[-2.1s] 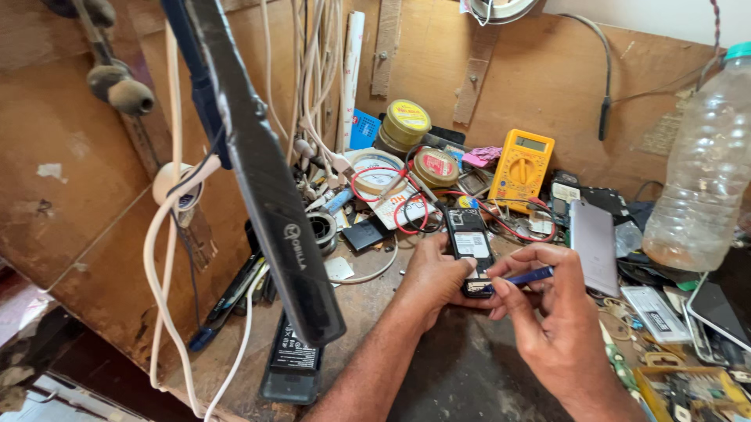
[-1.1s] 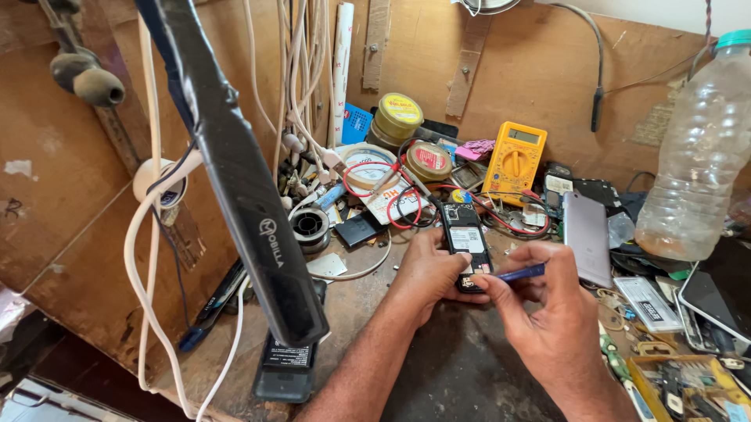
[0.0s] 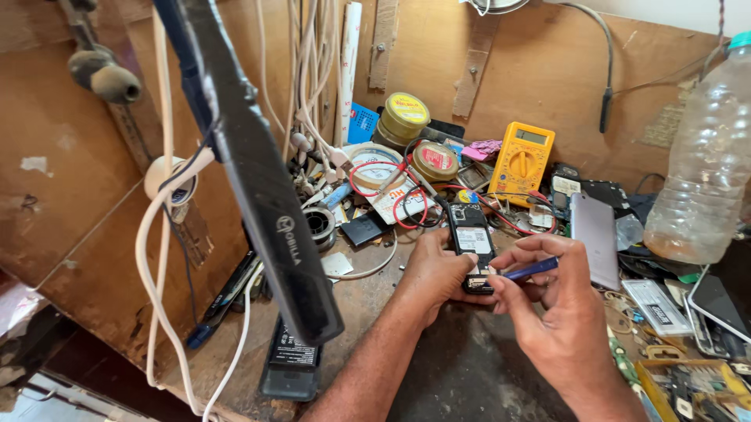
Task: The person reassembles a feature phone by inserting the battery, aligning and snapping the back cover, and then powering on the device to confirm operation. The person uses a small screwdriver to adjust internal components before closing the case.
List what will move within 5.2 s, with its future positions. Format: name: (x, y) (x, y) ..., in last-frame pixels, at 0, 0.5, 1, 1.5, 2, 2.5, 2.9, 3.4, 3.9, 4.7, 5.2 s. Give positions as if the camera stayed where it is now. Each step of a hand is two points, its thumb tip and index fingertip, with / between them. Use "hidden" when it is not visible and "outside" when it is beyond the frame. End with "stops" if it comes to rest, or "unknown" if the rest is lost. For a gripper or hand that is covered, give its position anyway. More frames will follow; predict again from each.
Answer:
black feature phone: (473, 247) (472, 248) (473, 247) (472, 247) (472, 248) (473, 249) (462, 240) (466, 241) (473, 244) (467, 233) (501, 257)
small blue screwdriver: (524, 271) (522, 272) (516, 274) (518, 275) (520, 274) (540, 270) (559, 279) (534, 294) (533, 293) (552, 285) (577, 283)
left hand: (474, 259)/(478, 242) (474, 260)/(478, 242) (475, 259)/(479, 241) (472, 262)/(480, 242) (473, 261)/(479, 244) (471, 264)/(477, 243) (472, 258)/(459, 227) (476, 257)/(475, 241) (486, 258)/(479, 243) (486, 245)/(479, 230) (456, 195)/(508, 232)
right hand: (498, 283)/(523, 252) (497, 283)/(520, 252) (492, 278)/(519, 258) (493, 279)/(525, 263) (495, 279)/(528, 260) (517, 265)/(553, 233) (538, 271)/(547, 278) (505, 293)/(531, 295) (511, 296)/(528, 296) (536, 260)/(521, 281) (553, 263)/(546, 273)

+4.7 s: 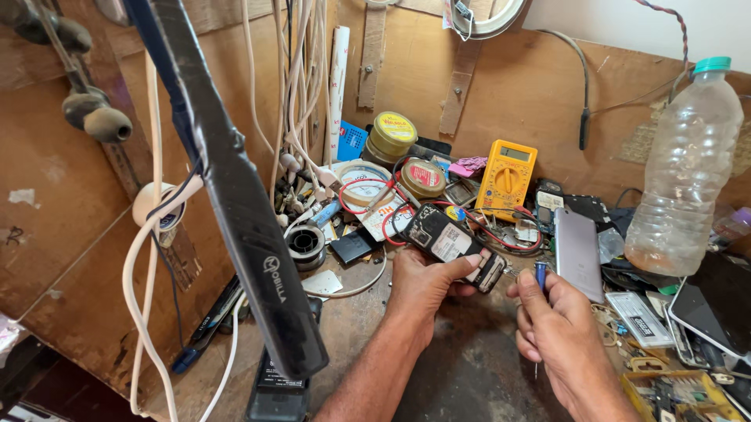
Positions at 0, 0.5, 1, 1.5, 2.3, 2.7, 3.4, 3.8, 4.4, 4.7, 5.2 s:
black feature phone: (455, 249) (489, 272) (477, 302) (478, 317) (477, 320) (478, 319) (478, 317) (472, 309) stops
small blue screwdriver: (540, 299) (563, 296) (553, 296) (559, 290) (552, 294) (557, 299) (557, 309) (581, 266) (576, 272) stops
left hand: (474, 260)/(467, 245) (444, 212)/(495, 247) (479, 256)/(516, 280) (486, 270)/(517, 279) (488, 274)/(513, 291) (488, 274)/(512, 287) (488, 275)/(512, 273) (485, 266)/(509, 272) (482, 267)/(507, 262) stops
right hand: (524, 274)/(509, 295) (540, 277)/(533, 286) (528, 280)/(523, 286) (536, 274)/(529, 279) (527, 275)/(520, 280) (531, 277)/(523, 277) (550, 267)/(538, 260) (587, 258)/(592, 252) (579, 265)/(617, 254) (579, 265)/(616, 252) (572, 266)/(609, 252)

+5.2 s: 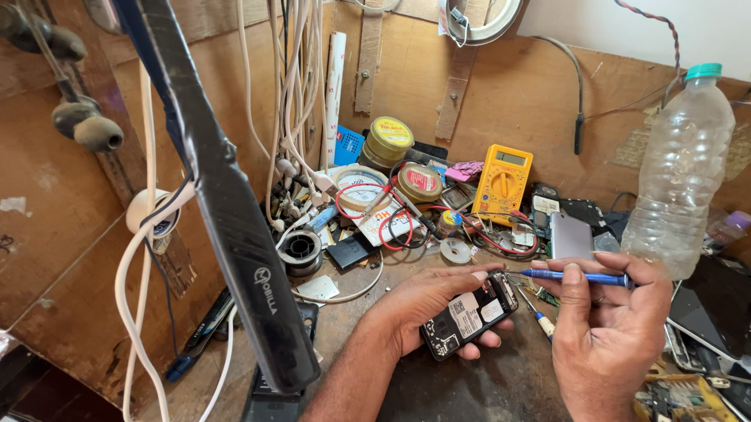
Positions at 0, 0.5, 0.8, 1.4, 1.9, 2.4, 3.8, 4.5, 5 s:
black feature phone: (469, 315) (466, 316) (467, 320) (468, 321) (469, 321) (469, 324) (467, 325) (464, 266) (445, 235)
small blue screwdriver: (568, 277) (556, 274) (563, 275) (560, 273) (560, 272) (560, 274) (554, 274) (630, 281) (614, 275)
left hand: (479, 272)/(503, 269) (477, 271)/(502, 272) (479, 276)/(503, 287) (480, 278)/(502, 288) (480, 284)/(503, 278) (487, 291)/(506, 279) (483, 329)/(501, 286) (467, 280)/(464, 231) (443, 237)/(433, 220)
right hand: (568, 270)/(605, 257) (543, 276)/(575, 259) (547, 268)/(579, 264) (538, 270)/(575, 259) (541, 275)/(575, 252) (538, 271)/(573, 255) (531, 272)/(568, 262) (625, 265)/(672, 261) (603, 266)/(655, 250)

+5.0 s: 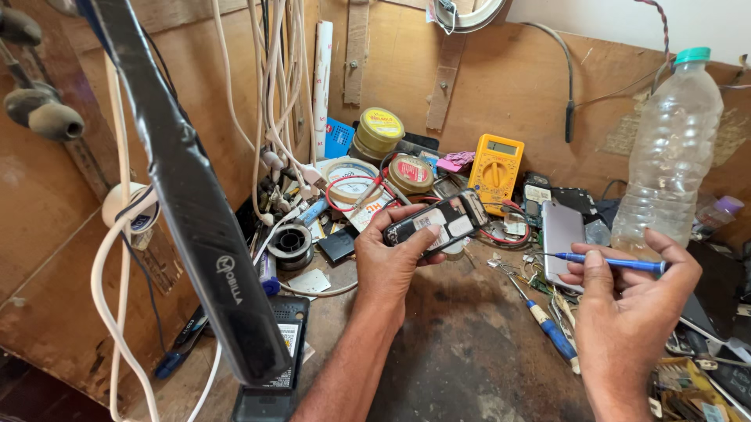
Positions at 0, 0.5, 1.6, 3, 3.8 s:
black feature phone: (437, 226) (450, 241) (457, 290) stops
small blue screwdriver: (604, 261) (555, 266) (535, 268) (525, 277) (517, 272)
left hand: (435, 228)/(425, 211) (441, 239)/(424, 220) (455, 278)/(431, 248) (459, 278)/(436, 246) (461, 278)/(438, 243)
right hand: (593, 254)/(644, 236) (551, 261)/(583, 234) (524, 265)/(561, 230) (505, 269)/(535, 251) (495, 279)/(518, 246)

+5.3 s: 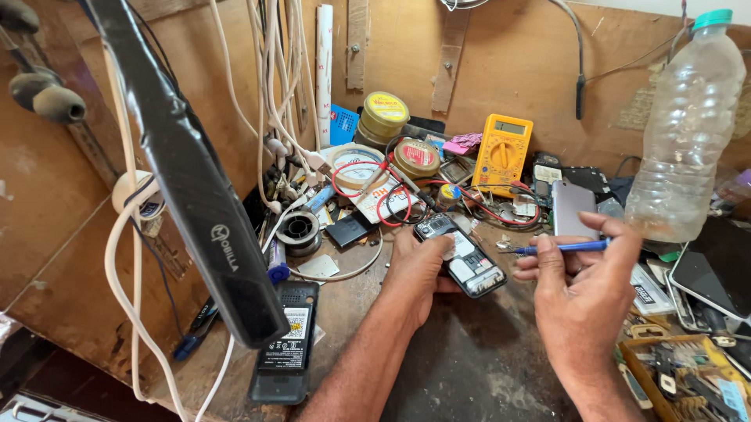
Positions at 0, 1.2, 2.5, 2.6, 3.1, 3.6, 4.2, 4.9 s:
black feature phone: (460, 254) (470, 239) (477, 238) (477, 238) (476, 237) (475, 240) (476, 240) (473, 246)
small blue screwdriver: (557, 247) (515, 266) (504, 263) (503, 264) (508, 268) (517, 261) (530, 245) (553, 245)
left hand: (452, 238)/(439, 227) (468, 265)/(453, 201) (471, 266)/(459, 198) (471, 266)/(459, 199) (471, 265)/(476, 220) (473, 268)/(479, 228) (475, 269)/(480, 230) (478, 259)/(474, 230)
right hand: (544, 238)/(583, 216) (517, 268)/(520, 263) (511, 271)/(516, 264) (511, 271)/(516, 264) (516, 275)/(522, 266) (530, 277)/(533, 259) (541, 257)/(546, 254) (546, 242)/(553, 235)

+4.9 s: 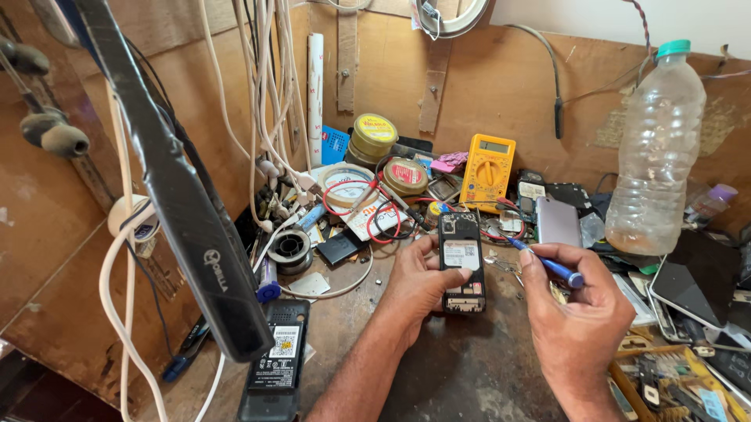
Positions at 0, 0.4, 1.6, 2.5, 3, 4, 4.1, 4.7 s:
black feature phone: (462, 261) (462, 269) (457, 255) (463, 262) (451, 253) stops
small blue screwdriver: (540, 259) (545, 255) (490, 282) stops
black phone battery with white label: (277, 355) (277, 355) (277, 355) (277, 352) (490, 232) (489, 260) (482, 259) (489, 248)
left hand: (467, 274)/(462, 245) (470, 273)/(464, 250) (457, 256)/(450, 244) (458, 255)/(454, 243) (427, 235)/(448, 230) (435, 230)/(461, 232) (432, 231)/(457, 232) (429, 230)/(454, 229)
right hand: (531, 256)/(537, 249) (537, 255)/(542, 250) (465, 267)/(471, 255) (271, 364)/(268, 310) (496, 230)/(495, 219) (504, 251)/(488, 243) (498, 256)/(489, 246) (490, 261)/(493, 245)

